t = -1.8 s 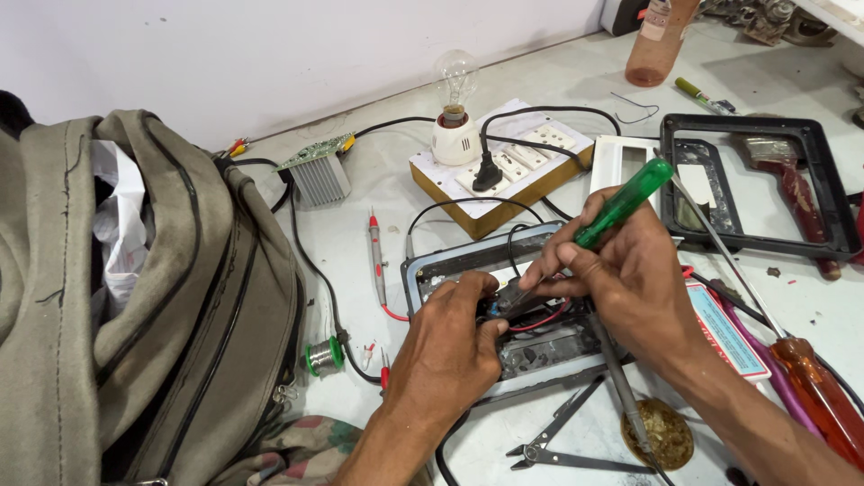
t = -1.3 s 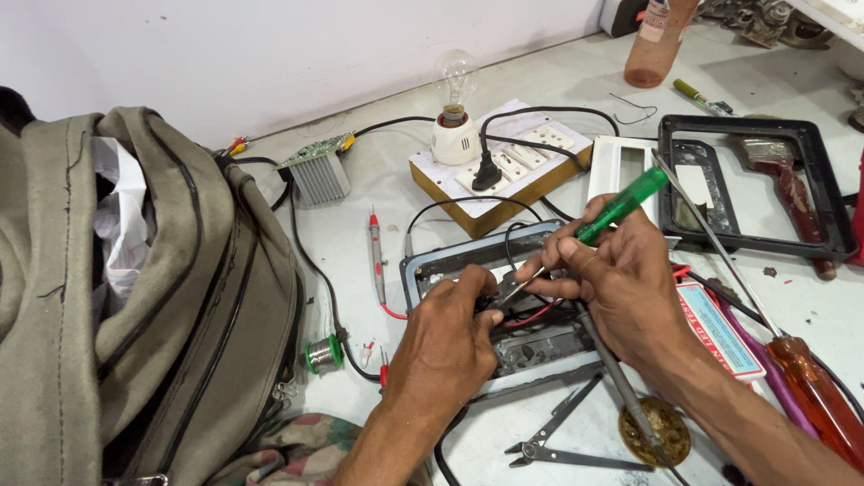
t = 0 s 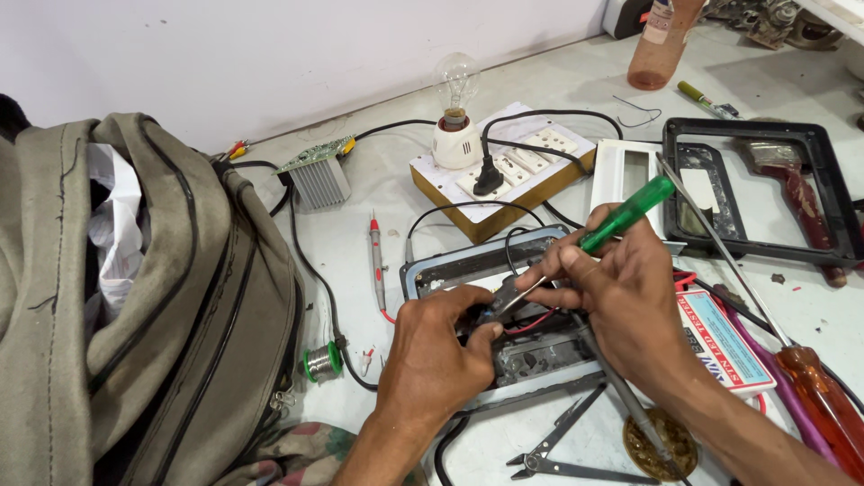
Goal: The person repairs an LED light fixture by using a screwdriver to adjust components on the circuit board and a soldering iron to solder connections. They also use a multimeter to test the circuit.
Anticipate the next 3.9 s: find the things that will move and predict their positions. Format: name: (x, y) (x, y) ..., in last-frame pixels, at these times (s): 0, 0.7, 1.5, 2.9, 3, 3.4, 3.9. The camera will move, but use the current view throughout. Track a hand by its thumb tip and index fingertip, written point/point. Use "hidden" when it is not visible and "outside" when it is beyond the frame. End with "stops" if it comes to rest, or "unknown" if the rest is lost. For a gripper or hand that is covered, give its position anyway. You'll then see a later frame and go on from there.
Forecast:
green-handled screwdriver: (594, 240) (577, 244) (576, 247) (542, 249) (540, 249) (537, 263) (568, 245)
dark LED driver circuit board: (508, 302) (502, 309) (504, 309) (504, 323) (502, 323) (501, 319) (508, 313)
left hand: (495, 329)/(486, 300) (493, 326)/(488, 300) (497, 338)/(485, 275) (477, 332)/(495, 305) stops
right hand: (569, 249)/(583, 233) (553, 249)/(565, 238) (555, 258)/(577, 217) (522, 263)/(541, 237) (522, 263)/(541, 236) (520, 275)/(531, 242) (542, 253)/(566, 212)

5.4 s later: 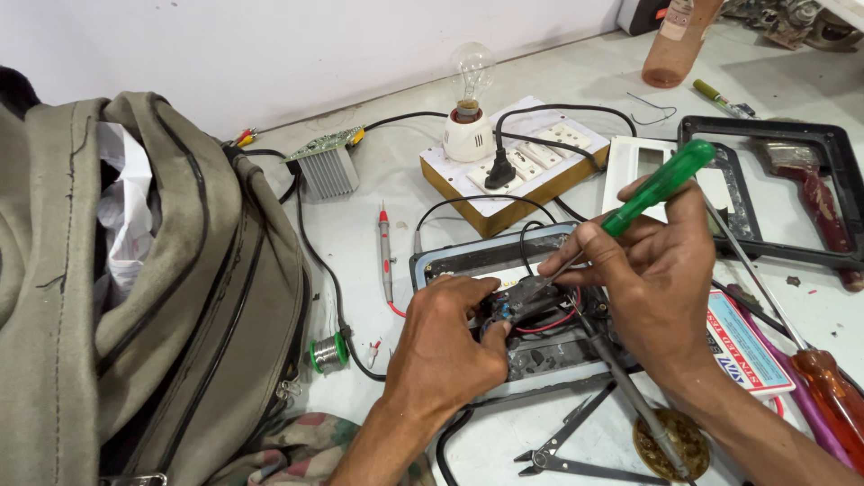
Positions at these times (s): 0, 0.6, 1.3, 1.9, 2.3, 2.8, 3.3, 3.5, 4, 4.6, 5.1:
green-handled screwdriver: (617, 223) (639, 220) (631, 224) (633, 221) (635, 221) (701, 206) (566, 249) (634, 224) (608, 232) (616, 230) (600, 231)
dark LED driver circuit board: (524, 300) (539, 310) (543, 310) (541, 317) (541, 315) (542, 311) (524, 319) (540, 311) (532, 317) stops
left hand: (499, 328)/(490, 288) (498, 319)/(512, 298) (526, 341)/(510, 290) (524, 355)/(514, 296) (519, 351)/(513, 304) (516, 343)/(512, 301) (520, 347)/(515, 308) (514, 345)/(509, 304) (516, 345)/(510, 302) (518, 341)/(510, 300) (514, 346)/(508, 310)
right hand: (587, 225)/(623, 192) (610, 217)/(644, 186) (604, 224)/(640, 193) (607, 221)/(640, 193) (613, 222)/(643, 194) (672, 198)/(740, 153) (541, 258)/(554, 207) (601, 220)/(636, 182) (594, 243)/(612, 193) (597, 232)/(616, 200) (585, 244)/(610, 215)

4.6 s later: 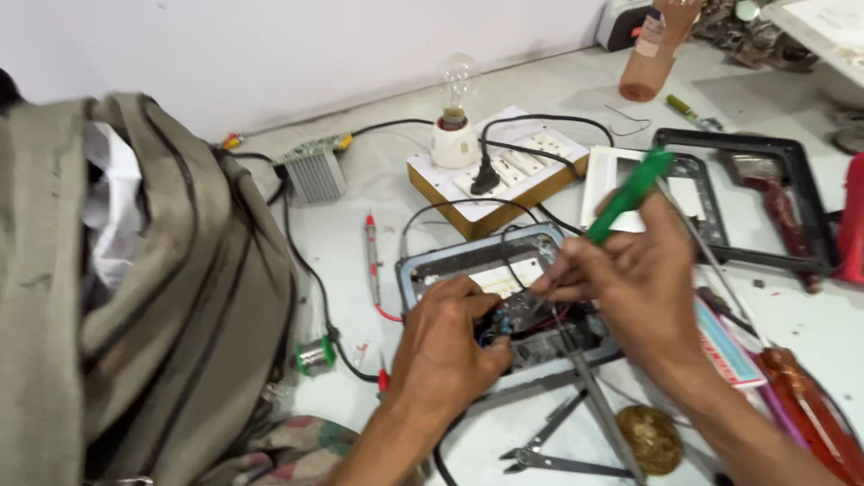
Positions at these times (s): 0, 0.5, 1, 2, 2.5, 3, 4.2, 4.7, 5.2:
green-handled screwdriver: (598, 231) (583, 232) (613, 215) (593, 225) (613, 218) (607, 222) (601, 224) (614, 218) (577, 241)
right hand: (580, 232)/(598, 201) (568, 244)/(593, 216) (578, 228)/(601, 197) (566, 233)/(591, 209) (572, 226)/(601, 196) (574, 227)/(594, 199) (568, 225)/(594, 191) (572, 221)/(595, 191) (559, 241)/(587, 215)

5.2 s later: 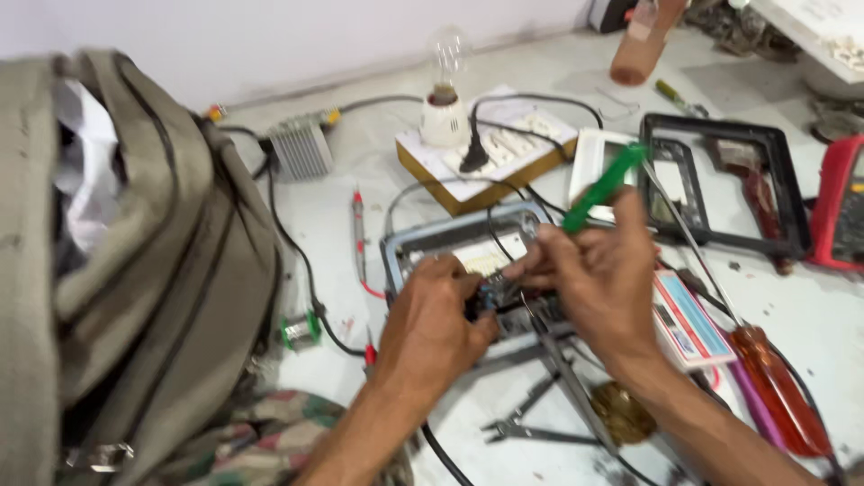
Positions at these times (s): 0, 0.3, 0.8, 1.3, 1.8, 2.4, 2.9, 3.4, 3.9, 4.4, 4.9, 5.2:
green-handled screwdriver: (575, 220) (576, 225) (560, 222) (620, 203) (593, 218) (622, 199) (666, 196) (681, 201) (672, 188) (588, 239) (594, 227) (594, 227)
dark LED driver circuit board: (499, 290) (500, 296) (502, 293) (511, 287) (508, 287) (509, 273) (508, 276) (516, 276) (462, 244) (490, 251) (607, 338) (538, 297)
left hand: (498, 319)/(486, 289) (495, 318)/(485, 294) (490, 320)/(480, 296) (490, 316)/(482, 293) (492, 309)/(483, 288) (487, 309)/(475, 236) (477, 276)/(485, 235) (501, 308)/(483, 270) (464, 276)/(441, 250) (473, 289)/(471, 234) (430, 280)/(429, 204) (445, 271)/(448, 213)
right hand: (557, 220)/(586, 193) (553, 224)/(587, 175) (544, 228)/(573, 199) (578, 203)/(614, 170) (561, 207)/(585, 186) (593, 205)/(613, 166) (633, 169)/(615, 209) (713, 171)/(687, 168) (630, 164)/(637, 175) (543, 267)/(578, 230) (592, 339)/(561, 319) (576, 281)/(571, 257)

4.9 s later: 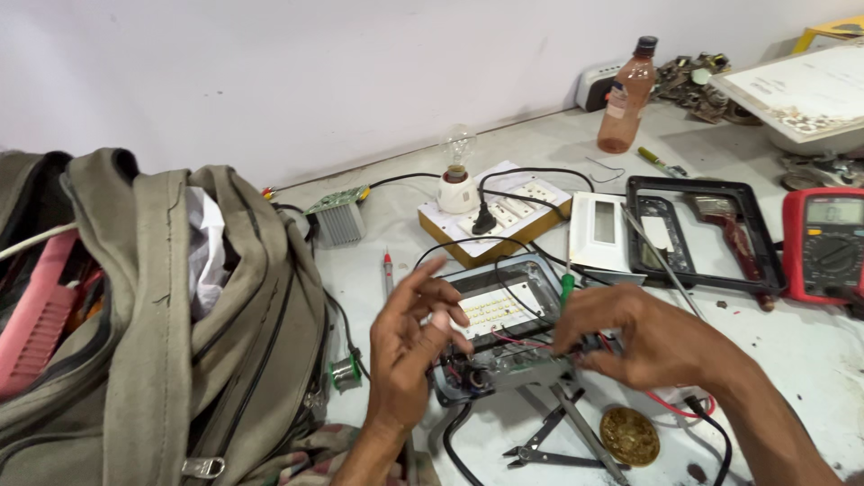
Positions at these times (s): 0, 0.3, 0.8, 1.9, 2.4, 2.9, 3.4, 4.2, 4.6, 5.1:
dark LED driver circuit board: (574, 348) (529, 325) (530, 336) stops
yellow soldering iron: hidden hidden hidden hidden (799, 343) (603, 376) (600, 379) (589, 382) (585, 381) (587, 375)
thin red wire: hidden (452, 371) hidden (454, 356) (448, 352) (447, 354) (449, 354) (434, 347) stops
left hand: (448, 319)/(445, 261) (459, 313)/(460, 267) (463, 356)/(457, 337) (444, 360)/(449, 341) (436, 356)/(438, 342) (432, 369)/(431, 363) (438, 358)/(430, 360) (426, 360)/(430, 353) stops
right hand: (584, 368)/(557, 352) (569, 321)/(563, 301) (648, 304)/(642, 278) (733, 326)/(730, 319) (748, 384)/(749, 371) (633, 372)/(629, 373) (629, 375)/(628, 374) (618, 379)/(615, 375) (614, 376)/(611, 370) (615, 365)/(613, 366)

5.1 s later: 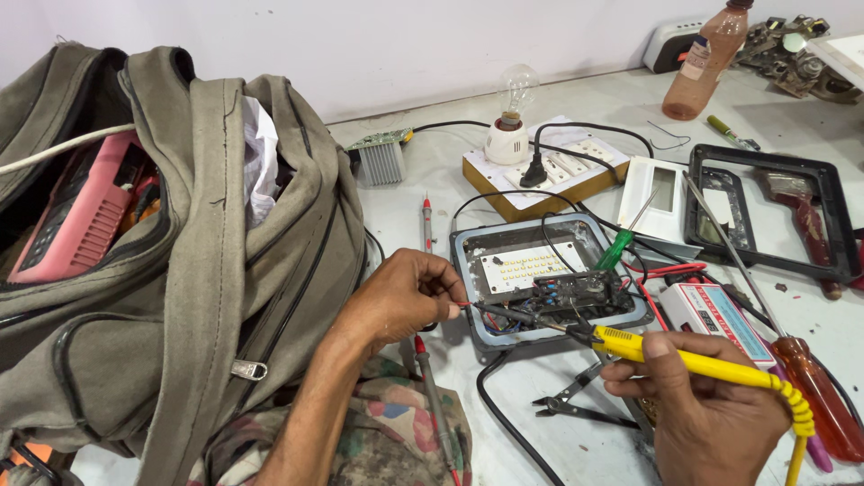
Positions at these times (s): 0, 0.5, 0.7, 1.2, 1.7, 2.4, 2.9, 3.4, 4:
dark LED driver circuit board: (572, 290) (572, 290) (572, 290) (572, 290) (572, 290) (572, 290) (618, 283) (505, 220) (492, 218)
yellow soldering iron: (624, 344) (624, 348) (620, 349) (610, 376) (604, 367) (748, 346) (804, 344) (799, 342) (699, 284)
thin red wire: (464, 305) (465, 295) (459, 293) (459, 285) (458, 284) hidden hidden (477, 319) (477, 319)
left hand: (454, 315)/(459, 308) (454, 310)/(453, 302) (448, 309)/(446, 301) (454, 299)/(445, 297) (453, 298)/(446, 295) (526, 298)/(527, 252) (605, 309)/(597, 284) (521, 229)/(514, 218) (510, 227)/(492, 218)
right hand: (657, 337)/(653, 338) (658, 344)/(659, 347) (654, 351)/(651, 352) (638, 387)/(649, 371) (634, 378)/(641, 363) (794, 349)/(786, 348) outside/(857, 363) outside/(863, 354) (740, 268)/(733, 273)

